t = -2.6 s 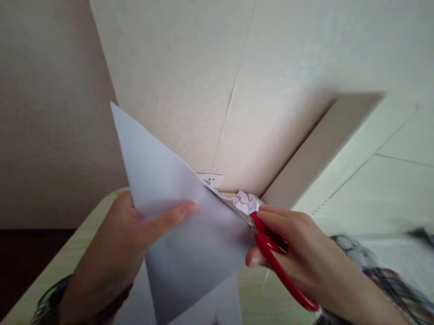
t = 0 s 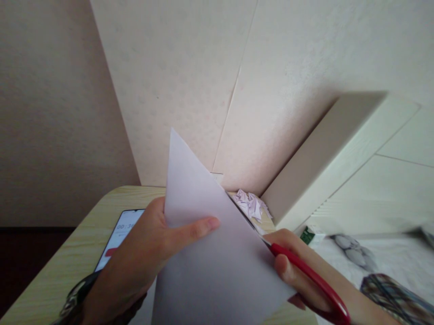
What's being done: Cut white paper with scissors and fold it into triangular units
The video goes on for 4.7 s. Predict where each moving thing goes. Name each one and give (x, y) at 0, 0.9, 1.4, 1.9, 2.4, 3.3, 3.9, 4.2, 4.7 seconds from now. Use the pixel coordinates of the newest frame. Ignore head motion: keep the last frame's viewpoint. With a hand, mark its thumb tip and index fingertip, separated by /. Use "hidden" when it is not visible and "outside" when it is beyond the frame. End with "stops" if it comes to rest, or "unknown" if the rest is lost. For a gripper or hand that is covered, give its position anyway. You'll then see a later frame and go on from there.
white paper square creased into a triangle: (209, 253) (211, 255) (205, 259) (209, 262) (210, 263) (209, 262) (205, 261) (192, 240) (177, 216)
red-handled scissors: (279, 251) (279, 253) (271, 268) (273, 267) (273, 266) (274, 259) (273, 236) (276, 231) (287, 227)
left hand: (224, 219)/(214, 215) (228, 224)/(215, 220) (220, 213)/(208, 220) (229, 214)/(221, 220) (228, 214)/(219, 220) (227, 213)/(218, 224) (225, 217)/(217, 227) (199, 192)/(187, 197) (181, 179)/(171, 187)
right hand: (271, 264)/(287, 284) (266, 266)/(285, 281) (269, 288)/(275, 297) (266, 280)/(250, 288) (260, 279)/(268, 299) (280, 269)/(281, 292) (270, 231)/(264, 254) (267, 243)/(259, 254) (244, 236)/(260, 239)

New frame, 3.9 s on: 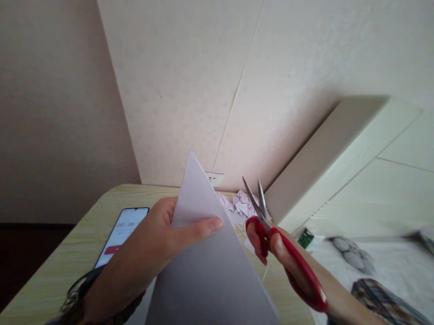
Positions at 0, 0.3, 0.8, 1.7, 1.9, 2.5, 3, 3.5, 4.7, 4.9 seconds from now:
white paper square creased into a triangle: (205, 260) (192, 239) (178, 214) (180, 212) (177, 212) (183, 217) (166, 205) (181, 207) (198, 215) (215, 220)
red-handled scissors: (273, 237) (276, 232) (286, 228) (295, 224) (295, 225) (282, 218) (224, 259) (192, 250) stops
left hand: (225, 216)/(217, 227) (200, 191)/(188, 196) (183, 178)/(172, 186) (162, 173)/(148, 171) (163, 170)/(146, 166) (166, 170)/(151, 170) (146, 163)/(140, 161) (160, 164)/(150, 167) (174, 166)/(167, 168) (169, 166)/(166, 169)
right hand: (271, 231)/(264, 254) (267, 243)/(258, 254) (244, 235)/(260, 239) (250, 215)/(261, 225) (251, 216)/(264, 226) (248, 209)/(254, 223) (225, 261)/(218, 250) (242, 196)/(237, 200) (253, 199)/(247, 211) (266, 198)/(261, 205)

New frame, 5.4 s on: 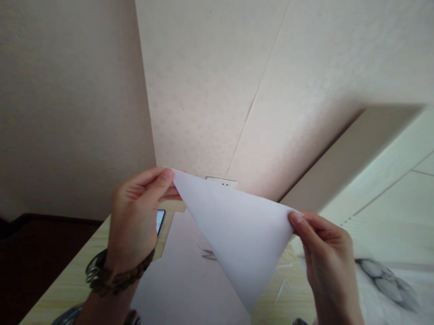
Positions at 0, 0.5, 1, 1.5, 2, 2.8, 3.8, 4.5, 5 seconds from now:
white paper square creased into a triangle: (239, 231) (236, 213) (244, 208) (246, 190) (250, 190) (254, 182) (265, 169) (249, 179) (227, 275)
left hand: (179, 169)/(181, 177) (233, 211)/(223, 189) (233, 214)/(229, 216) (230, 208)/(228, 209) (234, 200)/(221, 213) (242, 203)/(228, 209) (241, 218)/(229, 222) (208, 182)/(203, 184) (232, 222)/(238, 211)
right hand: (287, 213)/(285, 219) (290, 206)/(284, 210) (299, 200)/(296, 206) (300, 193)/(297, 195) (304, 188)/(302, 190) (309, 187)/(306, 188) (317, 183)/(316, 186) (302, 184)/(302, 183) (257, 225)/(239, 230)

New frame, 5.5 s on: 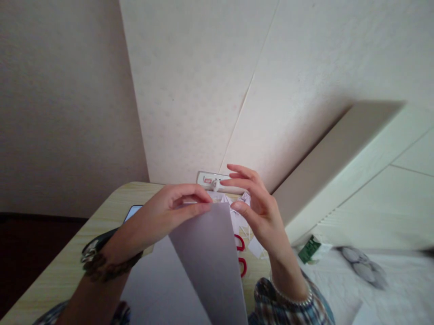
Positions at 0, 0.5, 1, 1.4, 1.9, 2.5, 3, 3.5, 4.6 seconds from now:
white paper square creased into a triangle: (212, 257) (206, 229) (229, 205) (229, 207) (236, 212) (234, 208) (232, 210) (229, 210) (205, 203)
left hand: (212, 205)/(211, 210) (205, 195)/(210, 200) (177, 183)/(175, 187) (178, 184)/(170, 177) (175, 181)/(173, 184) (174, 181)/(166, 178) (168, 173)/(159, 178) (157, 166)/(151, 170) (169, 170)/(159, 164)
right hand: (231, 202)/(221, 186) (220, 205)/(221, 223) (258, 193)/(256, 205) (268, 197)/(270, 211) (272, 203)/(270, 210) (271, 203)/(268, 209) (272, 205)/(270, 210) (267, 205)/(264, 212) (253, 204)/(255, 215)

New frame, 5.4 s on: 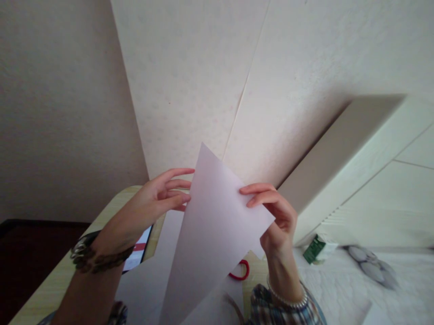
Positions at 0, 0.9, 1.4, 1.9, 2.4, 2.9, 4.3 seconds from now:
white paper square creased into a triangle: (214, 230) (206, 208) (206, 225) (235, 190) (239, 196) (223, 178) (226, 187)
left hand: (197, 194)/(197, 173) (193, 192)/(186, 187) (201, 194)/(196, 195) (195, 211)/(194, 170) (193, 212)/(201, 181) (164, 170)/(176, 179) (169, 173)/(175, 183)
right hand: (251, 207)/(248, 209) (240, 209)/(243, 223) (232, 211)/(234, 219) (268, 184)/(267, 191) (274, 179)/(278, 192) (270, 189)/(275, 198) (266, 184)/(267, 177)

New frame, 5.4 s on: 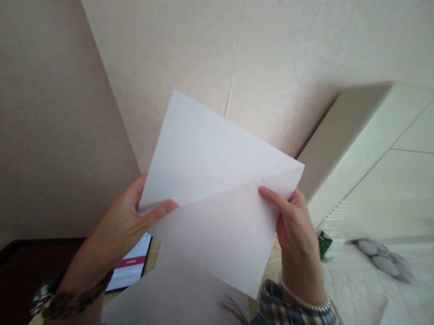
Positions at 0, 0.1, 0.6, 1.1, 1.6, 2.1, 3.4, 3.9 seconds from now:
white paper square creased into a triangle: (218, 191) (218, 193) (219, 185) (188, 180) (189, 174) (215, 174) (229, 248) (215, 264)
left hand: (179, 201)/(169, 187) (179, 202)/(171, 193) (191, 195)/(187, 203) (189, 187)/(187, 184) (183, 199)/(179, 192) (183, 196)/(181, 191) (148, 198)/(143, 194) unknown
right hand: (258, 186)/(260, 178) (258, 186)/(260, 180) (259, 194)/(256, 182) (241, 202)/(212, 178) (244, 247)/(222, 186) (311, 179)/(250, 185) (272, 193)/(272, 192) (283, 212)/(278, 217)

